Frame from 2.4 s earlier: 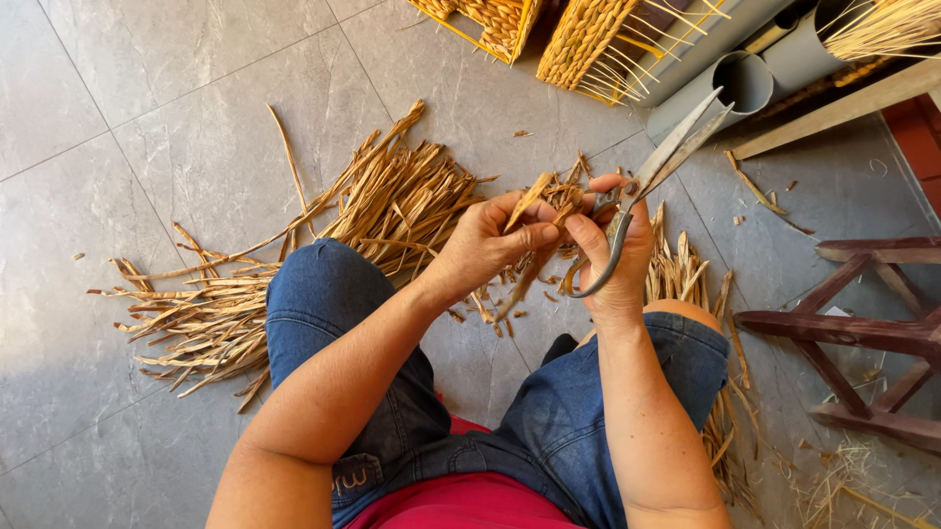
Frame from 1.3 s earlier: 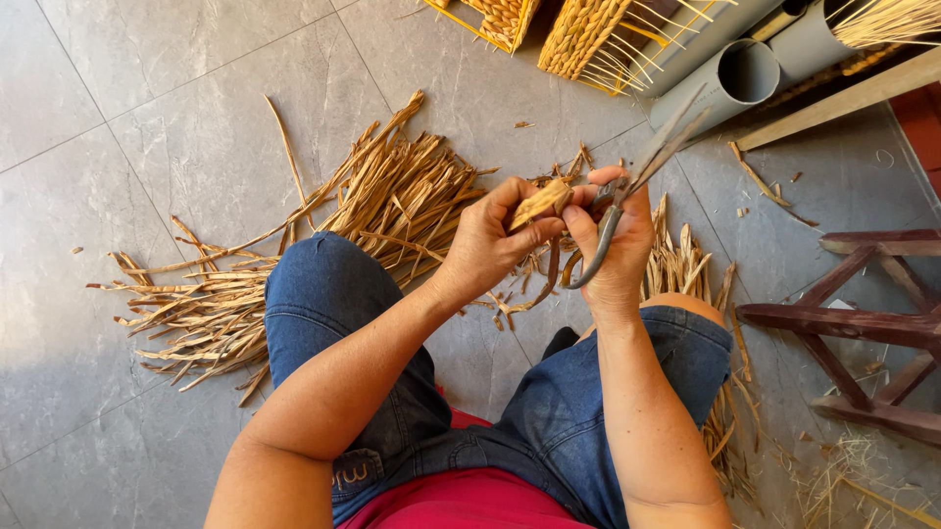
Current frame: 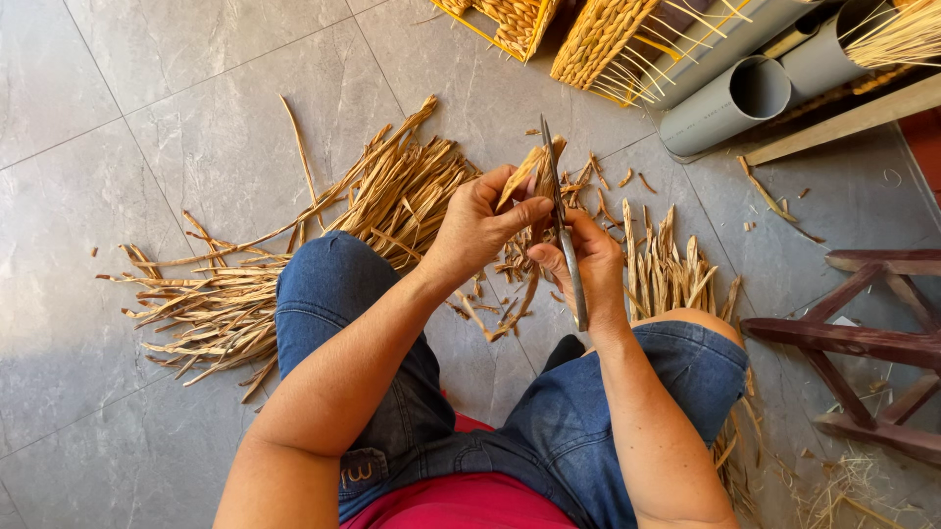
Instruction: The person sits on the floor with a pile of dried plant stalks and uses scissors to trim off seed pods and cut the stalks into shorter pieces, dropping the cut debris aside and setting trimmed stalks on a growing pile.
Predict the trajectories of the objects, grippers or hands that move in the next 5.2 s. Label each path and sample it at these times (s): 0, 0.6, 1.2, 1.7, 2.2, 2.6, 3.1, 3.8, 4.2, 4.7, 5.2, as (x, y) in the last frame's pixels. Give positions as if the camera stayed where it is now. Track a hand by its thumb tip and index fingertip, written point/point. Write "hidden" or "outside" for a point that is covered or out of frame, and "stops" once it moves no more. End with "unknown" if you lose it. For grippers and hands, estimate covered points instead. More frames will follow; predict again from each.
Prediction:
large metal scissors: (559, 217) (630, 205) (659, 186) (642, 191) (595, 176) (807, 212) (826, 245) (842, 274) (830, 274) (814, 275) (614, 199)
small bunch of dried stalks: (532, 198) (542, 224) (574, 245) (566, 223) (565, 204) (664, 218) (877, 434) (794, 329) (818, 512) hidden hidden
left hand: (545, 205)/(535, 201) (549, 225)/(544, 210) (568, 230)/(569, 249) (554, 193)/(556, 201) (571, 198)/(563, 190) (571, 239)/(569, 230) (514, 206)/(508, 172) (388, 111)/(372, 121) unknown
right hand: (531, 247)/(542, 223) (564, 227)/(598, 193) (597, 222)/(619, 188) (591, 217)/(613, 180) (564, 212)/(593, 161) (750, 220)/(788, 196) outside (823, 298)/(852, 278) (812, 319)/(831, 296) (774, 304)/(782, 276) (612, 229)/(622, 192)

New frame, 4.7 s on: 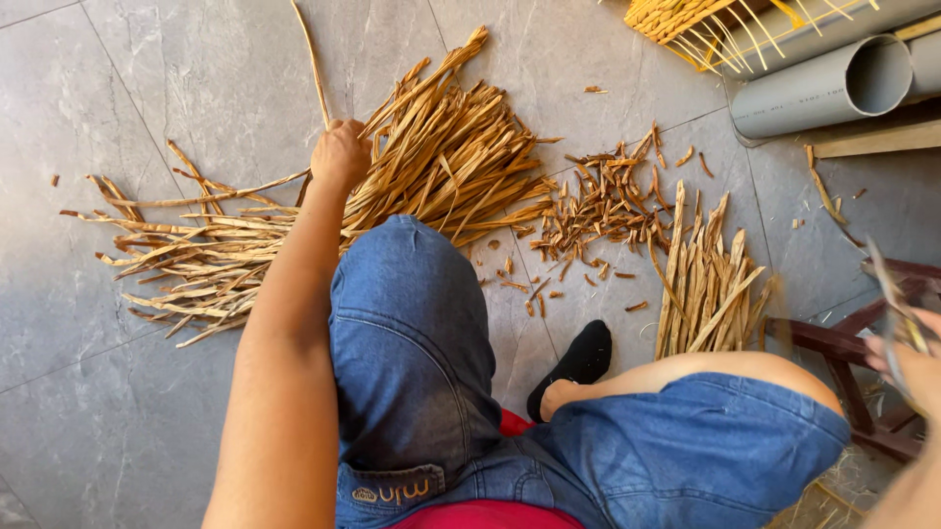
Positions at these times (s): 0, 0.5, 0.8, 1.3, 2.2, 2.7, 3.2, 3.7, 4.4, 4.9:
large metal scissors: (897, 312) (719, 209) (715, 195) (798, 162) (791, 196) (853, 208) (852, 205) (846, 215) (848, 221) (746, 230)
pair of dried stalks: hidden hidden (379, 157) (586, 90) (682, 224) (682, 243) (689, 252) (694, 243) (673, 234) (675, 246)
left hand: (379, 128)/(368, 114) (416, 178)/(384, 148) (385, 159)/(375, 152) (544, 165)/(540, 151) (707, 164)/(710, 162) (708, 253)/(716, 228) (723, 255)/(721, 253) (720, 255)/(721, 266) (709, 231)/(708, 232) (715, 231)/(712, 191)
right hand: (843, 334)/(857, 305) (710, 244)/(731, 202) (700, 230)/(720, 191) (753, 208)/(759, 161) (708, 243)/(734, 192) (745, 247)/(786, 195) (755, 247)/(814, 192) (759, 252)/(808, 201) (765, 259)/(809, 200) (693, 269)/(742, 191)

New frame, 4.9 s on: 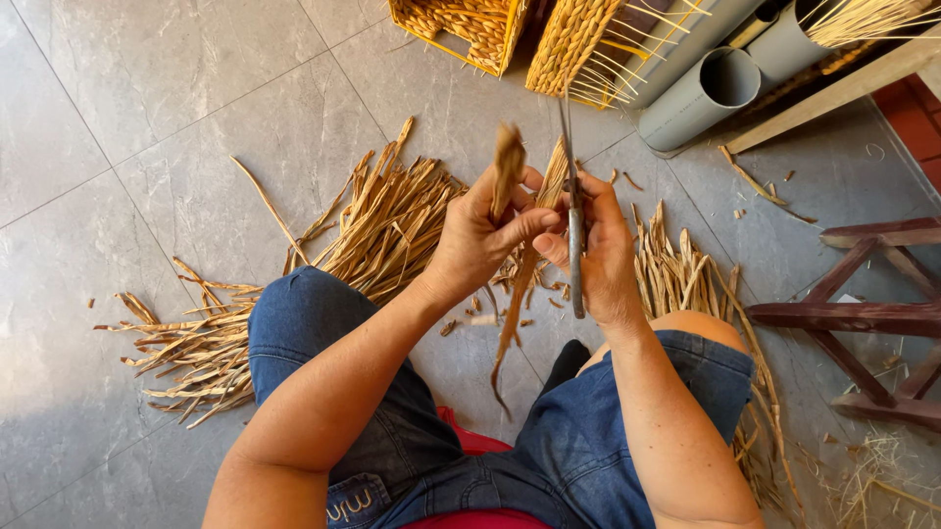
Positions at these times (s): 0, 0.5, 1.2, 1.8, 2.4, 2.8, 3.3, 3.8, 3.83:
large metal scissors: (573, 203) (566, 215) (551, 203) (555, 203) (603, 185) (634, 187) (640, 185) stops
pair of dried stalks: (522, 228) (507, 219) (501, 213) (497, 207) (522, 215) (563, 228) (553, 216) (535, 220) (537, 221)
left hand: (542, 207)/(537, 180) (528, 187)/(541, 191) (532, 192)/(530, 189) (532, 189)/(528, 192) (540, 206)/(528, 208) (576, 253)/(572, 236) (558, 220)/(552, 198) (547, 209)/(556, 217) (548, 212)/(557, 224)
right hand: (537, 241)/(568, 176) (532, 252)/(551, 191) (507, 249)/(550, 189) (523, 231)/(549, 198) (555, 212)/(588, 174) (574, 217)/(613, 177) (581, 214)/(624, 180) (580, 215)/(620, 173) (581, 215)/(621, 171)

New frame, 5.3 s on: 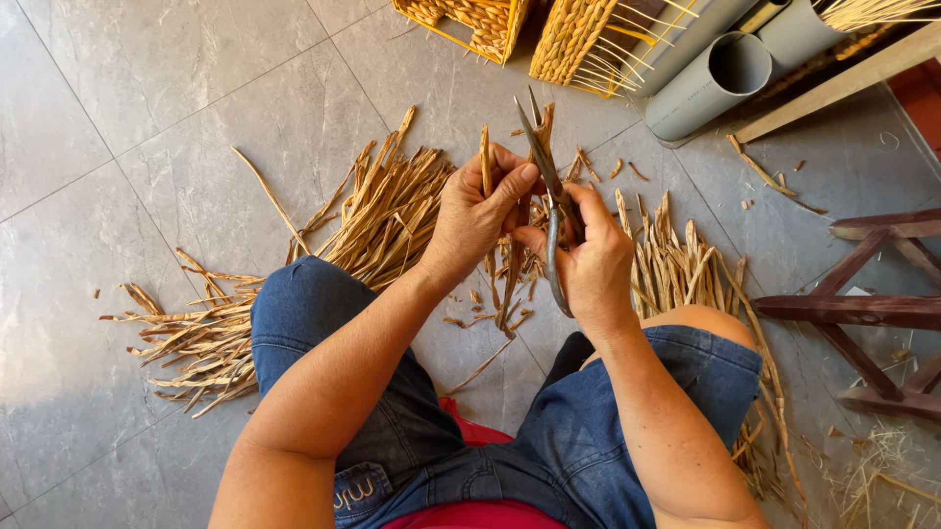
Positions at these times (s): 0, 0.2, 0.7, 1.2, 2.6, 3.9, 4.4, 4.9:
large metal scissors: (554, 195) (558, 199) (554, 183) (689, 199) (668, 178) (627, 135) (634, 152) (563, 191)
pair of dried stalks: (512, 213) (510, 214) (504, 211) (654, 181) hidden hidden hidden hidden
thicker bunch of dried stalks: hidden hidden hidden hidden hidden (541, 160) (558, 186) (521, 196)
left hand: (529, 168)/(528, 179) (531, 169)/(532, 179) (516, 157)/(537, 154) (478, 112)/(486, 92) (331, 141)/(332, 141) (511, 217)/(511, 203) (539, 186)/(558, 173) (535, 192)/(547, 181)
right hand: (516, 231)/(562, 188) (523, 231)/(552, 200) (513, 228)/(533, 188) (639, 193)/(697, 160) (634, 208)/(653, 182) (585, 178)/(601, 149) (576, 194)/(601, 167) (529, 237)/(536, 197)

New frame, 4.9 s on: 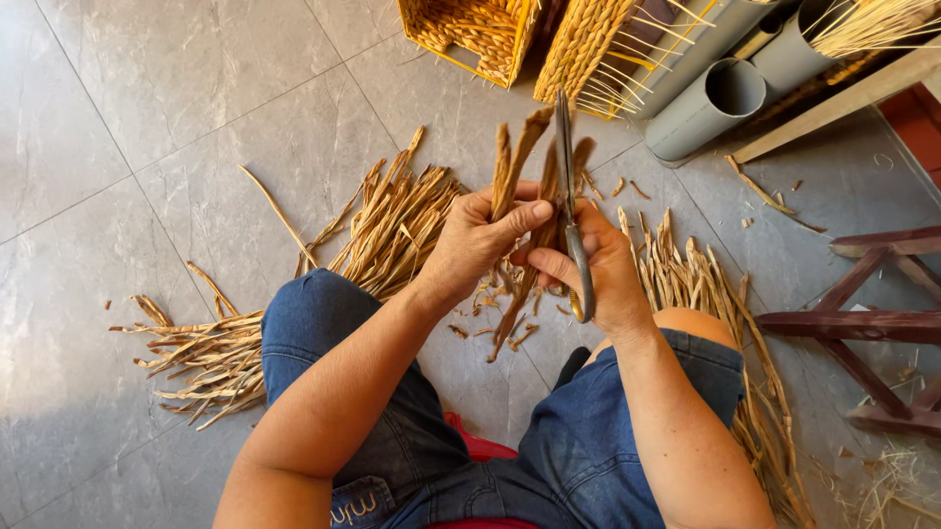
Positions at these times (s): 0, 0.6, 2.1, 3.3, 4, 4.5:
large metal scissors: (568, 209) (579, 218) (645, 201) (640, 201) (604, 246) (606, 247)
thicker bunch of dried stalks: (526, 213) (496, 190) (510, 218) (541, 250) (519, 249) (508, 247)
left hand: (541, 209)/(552, 199) (501, 183)/(528, 197) (526, 230)/(540, 230) (555, 249)/(572, 262) (536, 247)/(529, 280) (524, 243)/(521, 279)
right hand: (534, 253)/(541, 214) (566, 262)/(547, 213) (587, 246)/(611, 207) (582, 230)/(615, 192) (584, 293)/(596, 223) (588, 292)/(596, 252)

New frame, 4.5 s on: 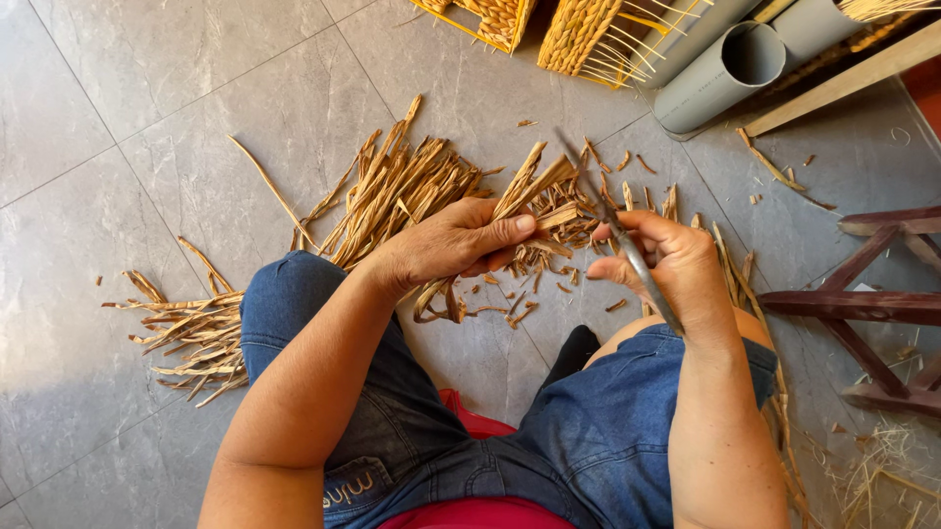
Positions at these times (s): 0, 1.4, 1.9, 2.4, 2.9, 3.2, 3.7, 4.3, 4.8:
large metal scissors: (613, 223) (596, 228) (620, 188) (646, 190) (652, 190) (656, 186) (567, 206) (563, 208) (575, 210)
thicker bunch of dried stalks: (512, 223) (522, 209) (547, 224) (544, 245) (520, 227) (536, 235) (510, 210) stops
left hand: (529, 220)/(525, 257) (536, 211)/(534, 209) (556, 243)/(565, 210) (554, 206)/(581, 244) (537, 195)/(546, 201) (567, 236)/(573, 237) (529, 183)/(544, 193) (542, 195)/(550, 198) (538, 195)/(551, 199)
right hand: (593, 271)/(603, 229) (568, 263)/(584, 222) (568, 220)/(600, 177) (587, 217)/(616, 178) (595, 217)/(625, 178) (600, 211)/(634, 173) (533, 253)/(568, 190) (522, 254)/(558, 200) (537, 239)/(557, 206)

